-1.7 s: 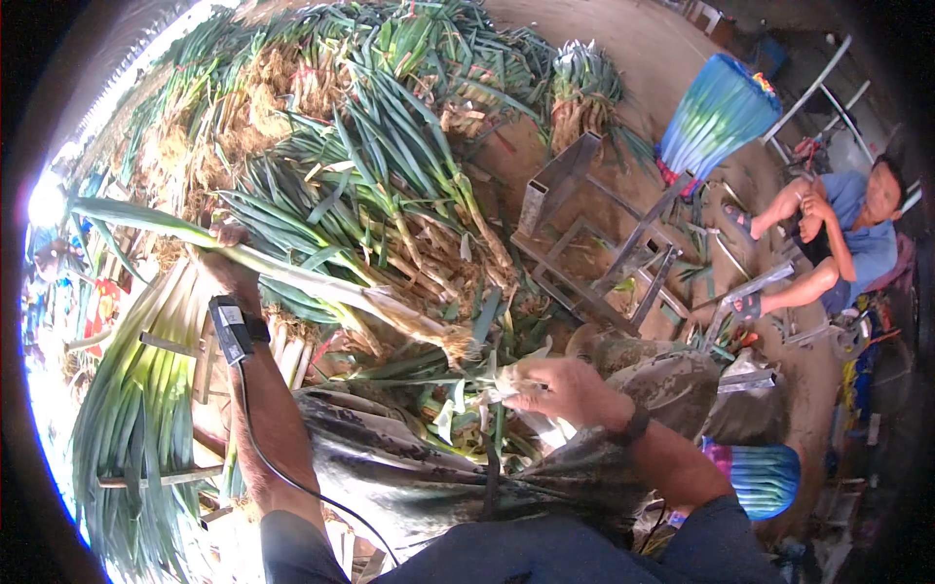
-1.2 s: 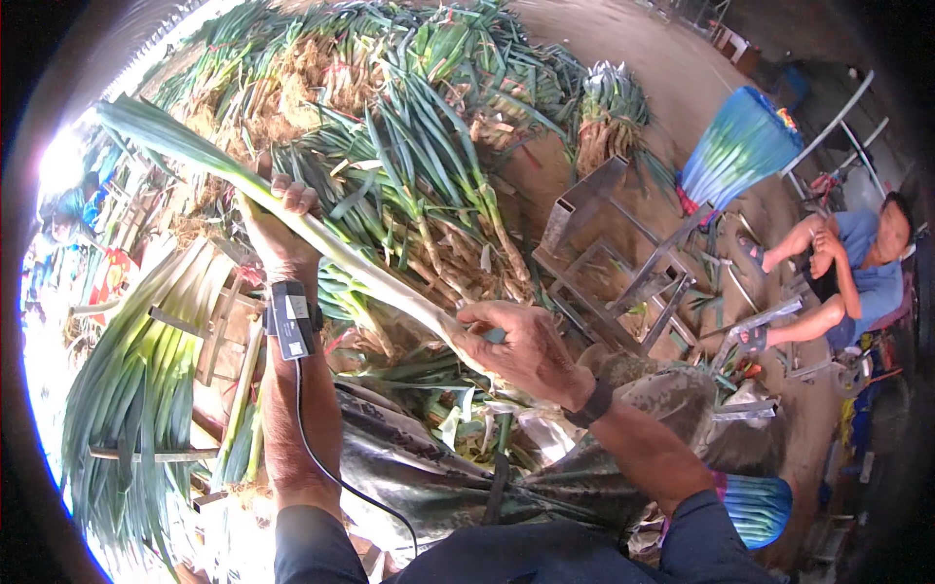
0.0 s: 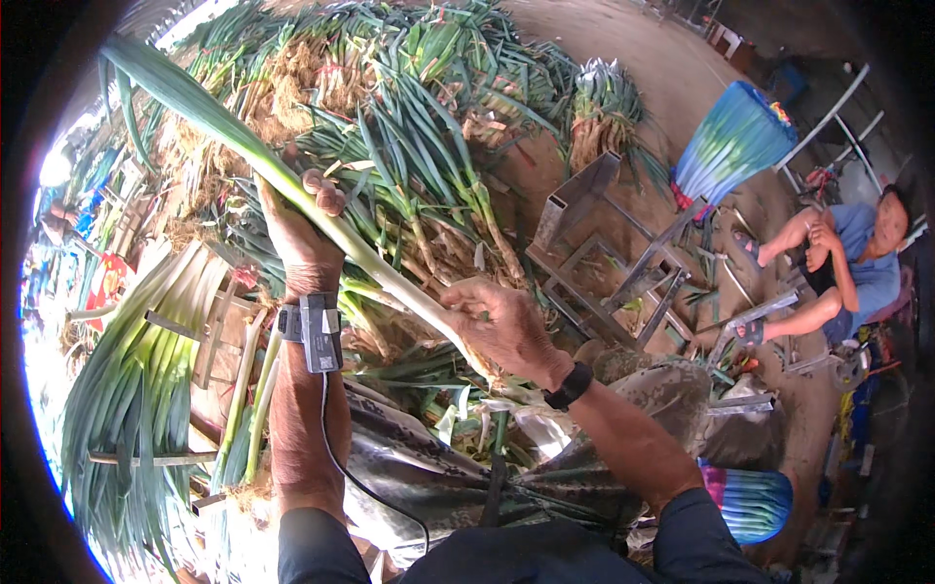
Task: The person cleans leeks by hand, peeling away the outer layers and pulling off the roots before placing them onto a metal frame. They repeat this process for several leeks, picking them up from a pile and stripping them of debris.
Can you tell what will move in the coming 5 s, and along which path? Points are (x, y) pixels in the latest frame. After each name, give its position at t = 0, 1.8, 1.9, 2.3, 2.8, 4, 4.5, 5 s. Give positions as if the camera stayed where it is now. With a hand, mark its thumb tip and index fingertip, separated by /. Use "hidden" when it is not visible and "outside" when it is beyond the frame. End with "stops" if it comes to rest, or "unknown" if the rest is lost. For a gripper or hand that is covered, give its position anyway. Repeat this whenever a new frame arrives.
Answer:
large leek with long white stalk: (297, 193) (298, 196) (299, 193) (303, 197) (327, 194) (313, 196) (318, 196) (331, 193)
left hand: (260, 171)/(297, 146) (254, 173)/(287, 157) (257, 173)/(290, 157) (261, 174)/(296, 153) (285, 165)/(331, 140) (289, 171)/(306, 167) (298, 168)/(313, 167) (334, 165)/(347, 165)
right hand: (451, 309)/(452, 297) (446, 331)/(452, 326) (447, 332)/(453, 327) (455, 326)/(464, 319) (505, 281)/(499, 275) (449, 344)/(462, 323) (447, 333)/(466, 337) (465, 306)/(465, 329)

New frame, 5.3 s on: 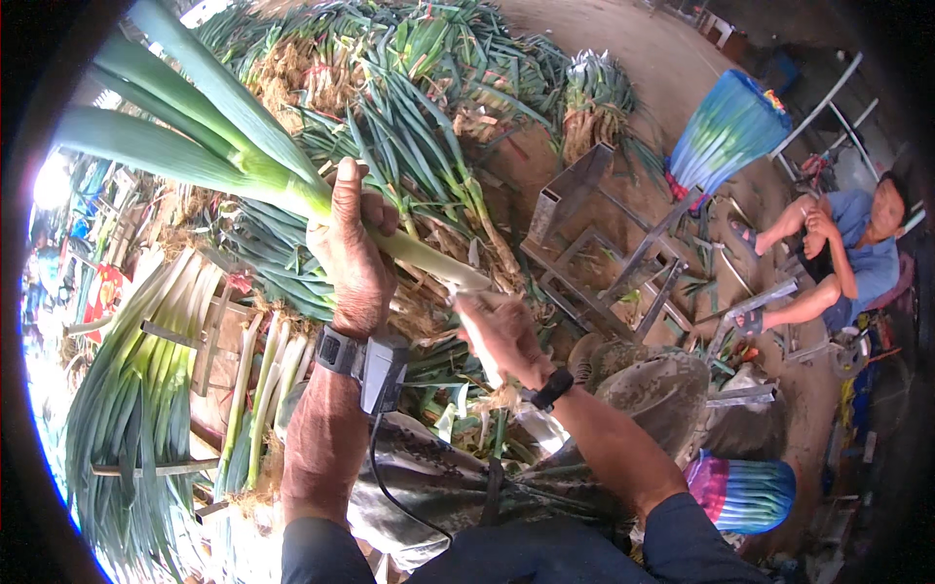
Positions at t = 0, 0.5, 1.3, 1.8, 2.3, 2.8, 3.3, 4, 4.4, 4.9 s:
large leek with long white stalk: (324, 201) (303, 199) (304, 207) (308, 205) (370, 208) (339, 194) (179, 384) (151, 353) (151, 353) hidden
thin white strip of leek skin: hidden hidden (492, 348) (540, 215) hidden hidden hidden hidden hidden hidden
left hand: (350, 165)/(362, 172) (309, 167)/(333, 155) (297, 175)/(332, 168) (304, 174)/(342, 164) (395, 183)/(406, 198) (343, 173)/(350, 186) (170, 377)/(180, 365) (149, 469)/(161, 432) unknown
right hand: (456, 299)/(455, 317) (477, 361)/(483, 345) (500, 283)/(481, 304) (560, 249)/(538, 252) (454, 356)/(452, 332) (502, 395)/(502, 387) (480, 398)/(479, 386) (468, 389)/(468, 384) (509, 283)/(503, 286) (494, 335)/(498, 324)

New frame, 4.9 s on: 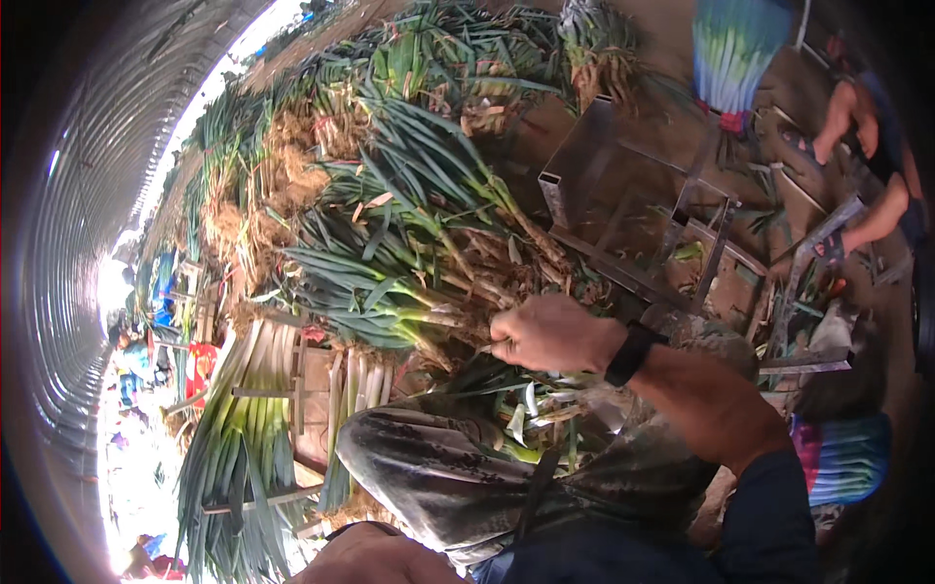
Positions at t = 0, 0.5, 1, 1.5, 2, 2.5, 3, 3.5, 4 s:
right hand: (502, 351)/(509, 337) (510, 394)/(522, 382) (510, 398)/(521, 387) (511, 398)/(521, 386) (511, 396)/(519, 384) (511, 396)/(518, 384) (505, 393)/(510, 384) (507, 394)/(511, 380) (509, 406)/(518, 391)

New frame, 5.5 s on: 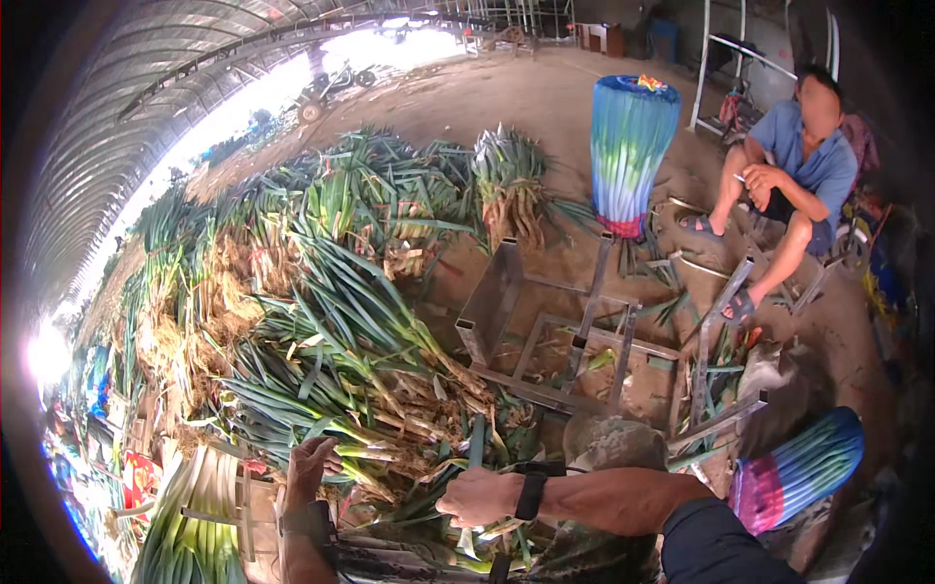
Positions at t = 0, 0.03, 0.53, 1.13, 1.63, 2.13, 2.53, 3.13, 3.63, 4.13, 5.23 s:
left hand: (330, 440)/(335, 442) (330, 440)/(335, 442) (329, 440)/(336, 442) (329, 440)/(335, 442) (330, 441)/(336, 443) (327, 439)/(333, 441) (326, 438)/(331, 441) (329, 439)/(333, 440) (309, 416)/(315, 416) (406, 471)/(410, 468) (506, 382)/(508, 385)
right hand: (457, 524)/(461, 507) (457, 524)/(461, 506) (458, 524)/(461, 507) (461, 525)/(462, 508) (457, 522)/(462, 508) (459, 524)/(462, 509) (455, 524)/(458, 510) (464, 523)/(468, 513) (461, 527)/(472, 524) (477, 537)/(480, 529) (512, 513)/(507, 505)

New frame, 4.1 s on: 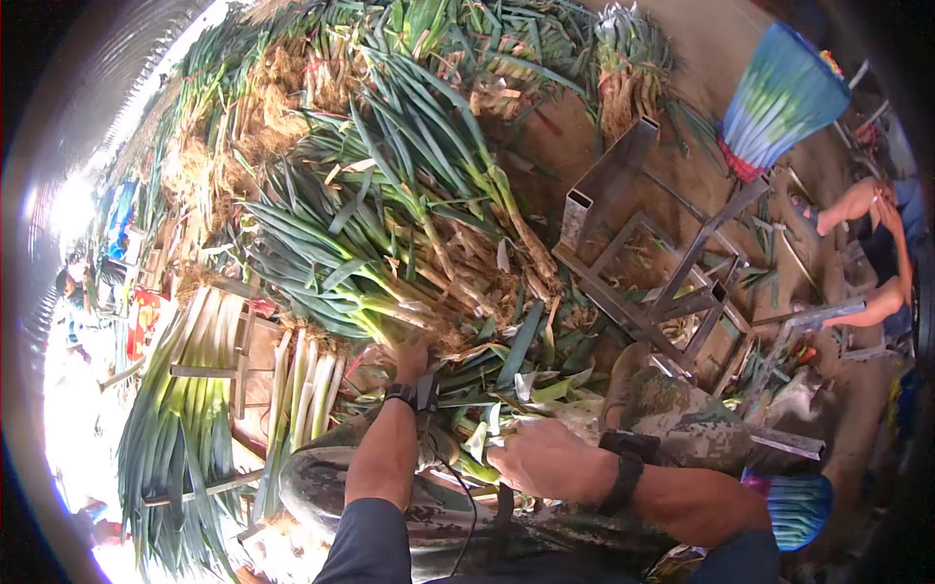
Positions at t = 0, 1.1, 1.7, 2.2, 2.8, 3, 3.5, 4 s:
unpeeled leek with pale stalk: (425, 222) (425, 222) (465, 221) (435, 230) (406, 210) (406, 210) (406, 210) hidden
unpeeled leek with brown stalk: (500, 182) (500, 182) (500, 182) (500, 182) (500, 182) (500, 182) (482, 173) (434, 219)
left hand: (427, 338)/(432, 335) (564, 267)/(564, 270) (490, 285)/(503, 295) (457, 277)/(470, 283) (458, 287)/(440, 268) (495, 269)/(492, 244) (516, 245)/(518, 218) (464, 305)/(459, 292)
right hand: (505, 473)/(510, 461) (556, 458)/(554, 446) (524, 444)/(529, 438) (497, 447)/(503, 434) (518, 457)/(519, 448) (523, 453)/(527, 443) (545, 395)/(540, 381) (528, 403)/(534, 394)

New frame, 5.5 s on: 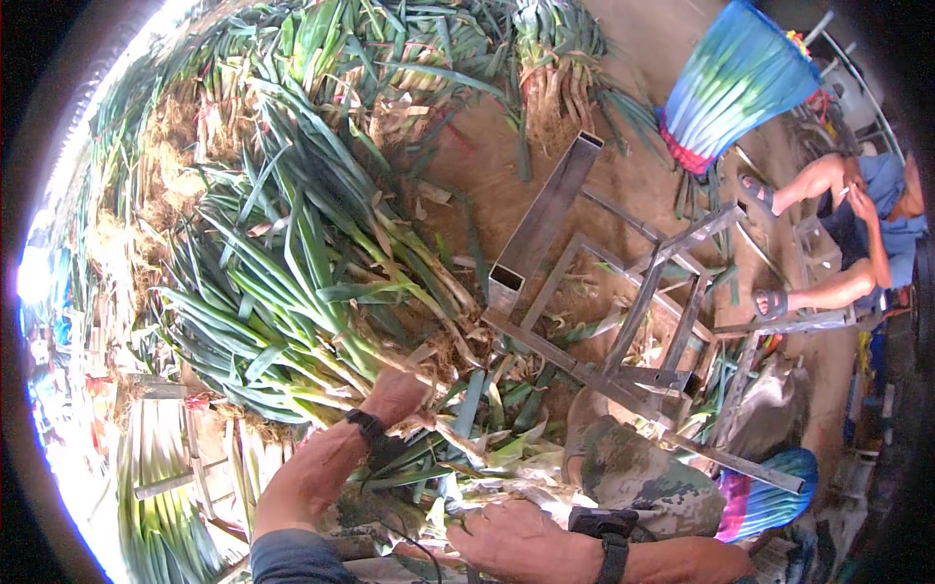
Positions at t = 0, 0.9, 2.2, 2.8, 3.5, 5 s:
unpeeled leek with brown stalk: (348, 343) (298, 393) hidden hidden hidden hidden
thick bunch of unpeeled leeks: (387, 241) (387, 241) (390, 240) (289, 310) (322, 303) hidden
small bunch of unpeeled leeks: hidden hidden hidden (339, 247) (339, 247) (335, 317)
left hand: (422, 412)/(411, 393) (365, 434)/(356, 424) (429, 267)/(386, 262) (334, 350)/(312, 328) (378, 308)/(378, 285) (391, 426)/(404, 393)
right hand: (459, 561)/(475, 542) (463, 561)/(465, 550) (494, 511)/(499, 502) (469, 530)/(470, 521) (472, 527)/(473, 520) (461, 557)/(468, 549)

